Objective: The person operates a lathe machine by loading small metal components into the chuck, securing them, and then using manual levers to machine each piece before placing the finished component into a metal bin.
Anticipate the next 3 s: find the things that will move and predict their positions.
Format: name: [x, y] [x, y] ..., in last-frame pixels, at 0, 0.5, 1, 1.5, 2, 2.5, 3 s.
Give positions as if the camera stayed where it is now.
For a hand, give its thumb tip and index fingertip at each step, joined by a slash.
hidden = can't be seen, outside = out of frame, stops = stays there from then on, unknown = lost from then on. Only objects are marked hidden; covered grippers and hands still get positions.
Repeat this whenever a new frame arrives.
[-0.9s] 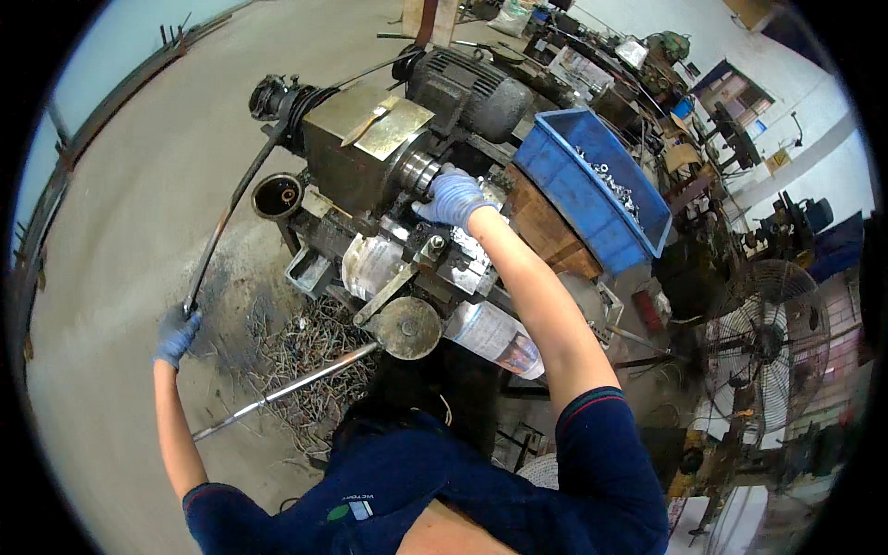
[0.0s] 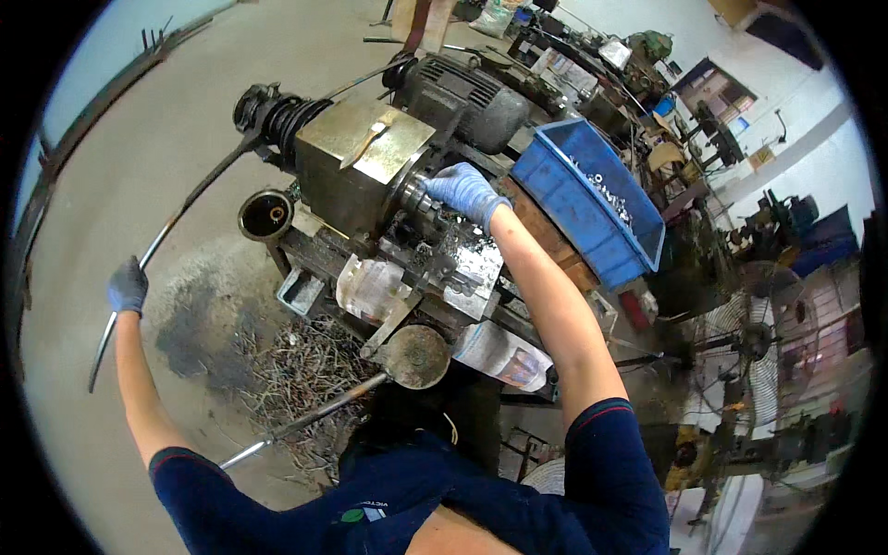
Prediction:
long curved chuck clamping lever: [173, 221] [190, 258] stops
chrome cross-slide lever with small disc: [314, 413] [314, 413] [314, 413] [302, 399] [295, 384] [288, 392] [279, 410]
steel feed lever with large disc: [633, 343] [633, 343] [632, 342] [628, 373] [597, 425] [623, 393] [631, 353]
lathe tool carriage: [461, 271] [461, 271] [461, 271] [442, 251] [437, 244] [432, 247] [424, 252]
left hand: [134, 270]/[134, 262] [289, 297]/[286, 288] [261, 315]/[258, 303] [325, 412]/[318, 393] [313, 398]/[309, 389] [318, 405]/[317, 394] [268, 306]/[258, 293]
right hand: [415, 186]/[434, 190] [579, 349]/[576, 352] [610, 348]/[625, 332] [607, 368]/[617, 366] [580, 403]/[590, 410] [604, 376]/[616, 376] [573, 379]/[596, 374]

